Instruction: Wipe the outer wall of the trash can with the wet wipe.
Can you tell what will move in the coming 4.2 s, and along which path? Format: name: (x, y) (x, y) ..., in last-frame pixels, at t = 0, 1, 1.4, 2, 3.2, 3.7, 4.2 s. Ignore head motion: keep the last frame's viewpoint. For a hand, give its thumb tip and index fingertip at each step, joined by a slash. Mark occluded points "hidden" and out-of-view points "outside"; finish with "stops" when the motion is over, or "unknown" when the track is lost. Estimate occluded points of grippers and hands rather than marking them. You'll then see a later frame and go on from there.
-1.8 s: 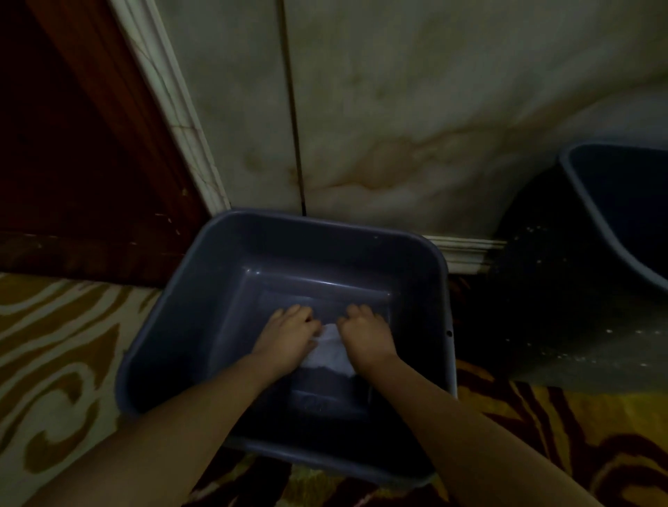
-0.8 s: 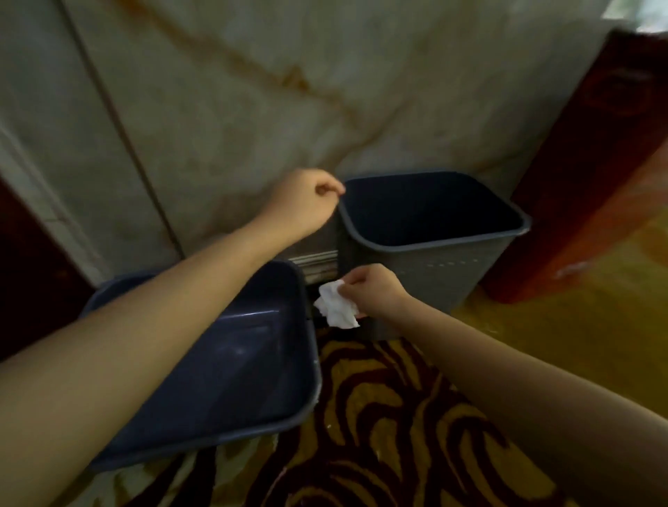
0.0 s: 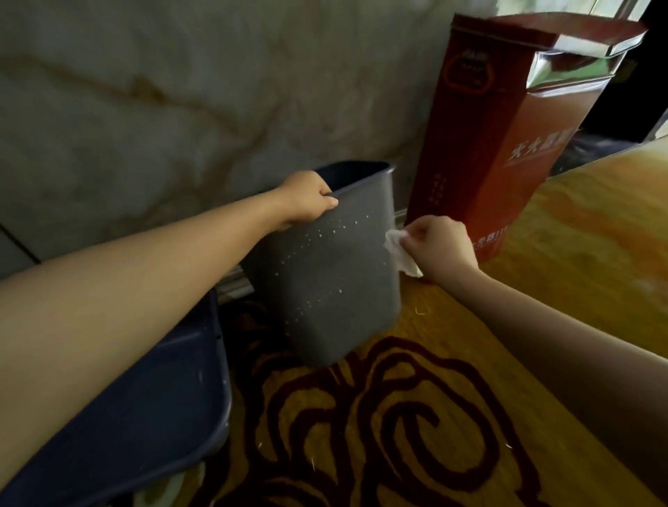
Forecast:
white wet wipe: (401, 252) (295, 199) (391, 258) (325, 194) (307, 262) (379, 304) (371, 293)
gray plastic trash can: (329, 267) (310, 302) (320, 299) (307, 306) (327, 290) (321, 287) (315, 284)
left hand: (337, 200)/(331, 208) (271, 220)/(279, 234) (315, 215)/(309, 223) (310, 218)/(317, 226) (320, 216)/(310, 228) unknown
right hand: (406, 230)/(407, 236) (300, 216)/(292, 195) (393, 265)/(394, 250) (331, 197)/(326, 182) (308, 280)/(307, 246) (381, 308)/(385, 286) (365, 312)/(378, 282)

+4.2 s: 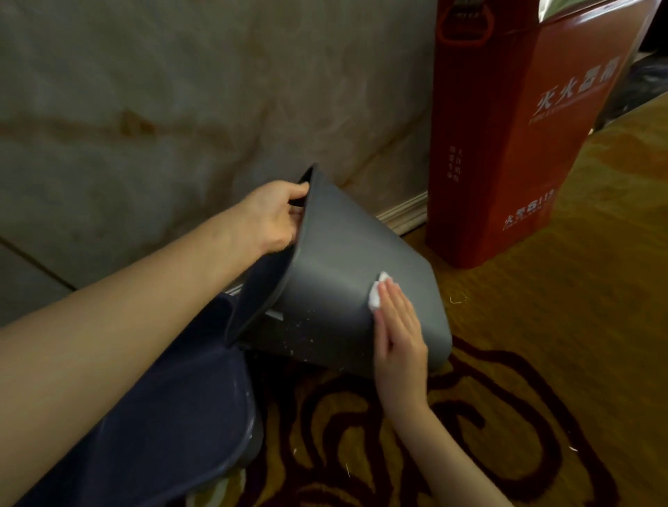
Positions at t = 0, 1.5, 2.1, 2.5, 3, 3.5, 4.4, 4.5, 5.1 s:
white wet wipe: (377, 292) (387, 247) (448, 246) (334, 216) (425, 274) (345, 212) (387, 224) (356, 235) (441, 291)
gray plastic trash can: (339, 282) (354, 285) (355, 278) (352, 274) (356, 265) (375, 269) (372, 267) (381, 263) (370, 256)
left hand: (313, 200)/(323, 210) (307, 177)/(333, 199) (306, 195)/(319, 191) (315, 183)/(331, 186) (317, 176)/(327, 180) (333, 176)/(350, 181) (355, 166)/(365, 169) (357, 163)/(366, 166) (352, 160)/(362, 164)
right hand: (373, 313)/(383, 279) (387, 267)/(388, 233) (451, 243)/(452, 238) (331, 238)/(327, 209) (421, 294)/(426, 266) (343, 237)/(342, 205) (385, 234)/(392, 207) (346, 258)/(351, 225) (432, 308)/(451, 281)

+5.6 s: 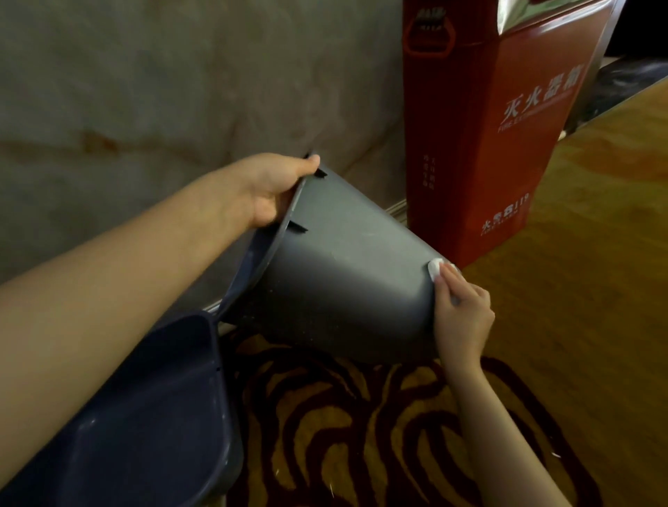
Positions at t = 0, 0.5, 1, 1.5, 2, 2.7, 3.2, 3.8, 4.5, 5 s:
white wet wipe: (437, 269) (448, 264) (324, 200) (307, 225) (434, 281) (329, 273) (425, 301) (401, 298) (291, 259) (376, 318)
gray plastic trash can: (339, 270) (347, 271) (328, 290) (330, 349) (329, 342) (324, 335) (330, 311) (317, 343) (316, 334) (312, 329)
left hand: (329, 157)/(336, 176) (302, 242)/(325, 240) (301, 221)/(323, 221) (291, 209)/(313, 225) (296, 205)/(309, 216) (301, 198)/(301, 206) (322, 190)/(324, 203) (285, 251)/(292, 228) (287, 250)/(307, 250) (277, 250)/(291, 247)
right hand: (439, 273)/(444, 260) (450, 262)/(456, 259) (328, 214)/(331, 187) (301, 247)/(306, 217) (440, 286)/(445, 275) (328, 291)/(334, 263) (431, 306)/(434, 295) (409, 302)/(412, 295) (298, 264)/(295, 250) (382, 326)/(384, 308)

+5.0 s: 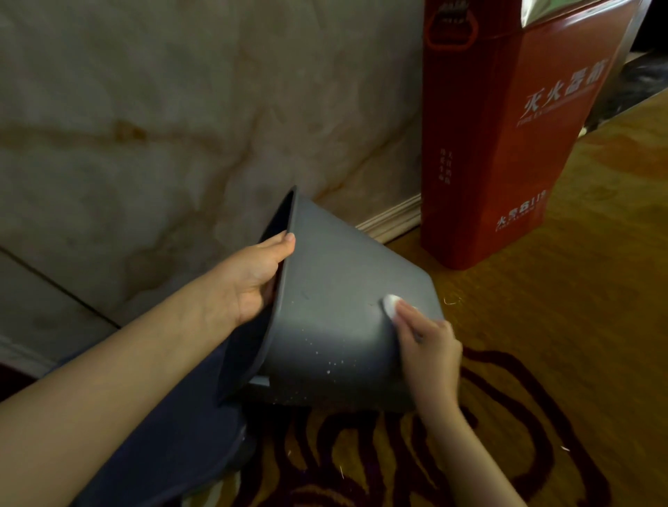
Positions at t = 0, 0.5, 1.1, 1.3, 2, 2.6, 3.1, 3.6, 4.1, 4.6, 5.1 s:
white wet wipe: (390, 306) (324, 287) (386, 327) (393, 322) (376, 277) (393, 247) (433, 269) (390, 243) (465, 271) (467, 271) (328, 206)
gray plastic trash can: (329, 314) (340, 307) (330, 302) (328, 303) (349, 297) (356, 288) (348, 282) (354, 287) (365, 264) (378, 262) (374, 259)
left hand: (297, 237)/(311, 235) (315, 229)/(331, 229) (286, 243)/(300, 261) (253, 265)/(282, 248) (326, 255)/(338, 225) (335, 197)/(344, 194) (337, 183)/(345, 187) (334, 166)/(342, 187) (327, 163)/(337, 192) (334, 194)/(356, 206) (315, 202)/(350, 210)
right hand: (396, 315)/(398, 298) (326, 303)/(329, 272) (385, 345)/(391, 319) (391, 341)/(397, 316) (374, 295)/(385, 267) (390, 263)/(400, 241) (440, 279)/(446, 262) (389, 264)/(396, 234) (469, 281)/(475, 268) (473, 279)/(480, 267) (324, 225)/(320, 203)

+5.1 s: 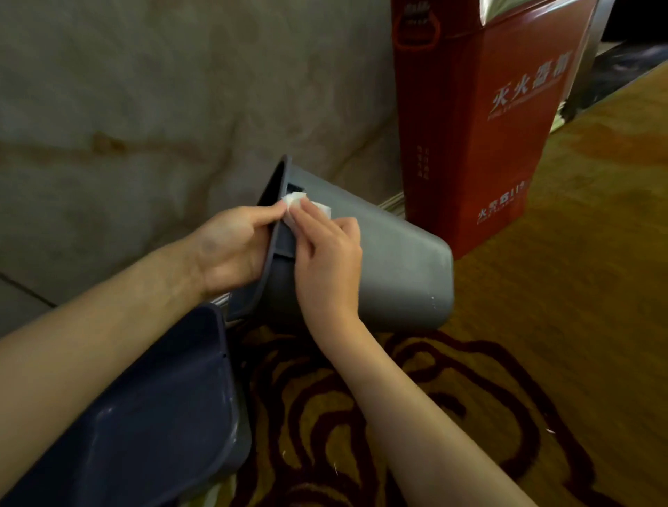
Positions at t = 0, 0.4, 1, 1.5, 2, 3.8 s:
white wet wipe: (301, 207) (431, 270) (310, 245) (333, 218) (337, 272) (317, 228)
gray plastic trash can: (350, 256) (337, 257) (335, 255) (334, 252) (331, 249) (332, 260)
left hand: (289, 204)/(323, 209) (279, 204)/(305, 206) (289, 195)/(313, 203) (291, 193)/(316, 199) (283, 194)/(305, 199) (307, 174)/(321, 197)
right hand: (298, 225)/(293, 204) (435, 277)/(440, 264) (304, 266)/(310, 233) (343, 225)/(336, 208) (342, 290)/(337, 263) (316, 247)/(318, 225)

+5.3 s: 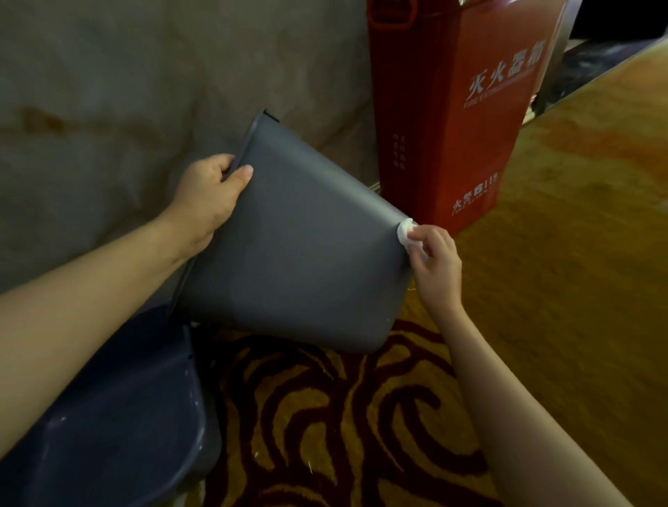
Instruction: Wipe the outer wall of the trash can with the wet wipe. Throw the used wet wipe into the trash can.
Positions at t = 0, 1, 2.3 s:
white wet wipe: (408, 234) (385, 363) (226, 228)
gray plastic trash can: (294, 246) (285, 237) (213, 275)
left hand: (250, 163)/(258, 160) (248, 147)/(246, 149) (229, 268)/(238, 268)
right hand: (412, 245)/(409, 236) (387, 355)/(385, 344) (218, 227)/(225, 226)

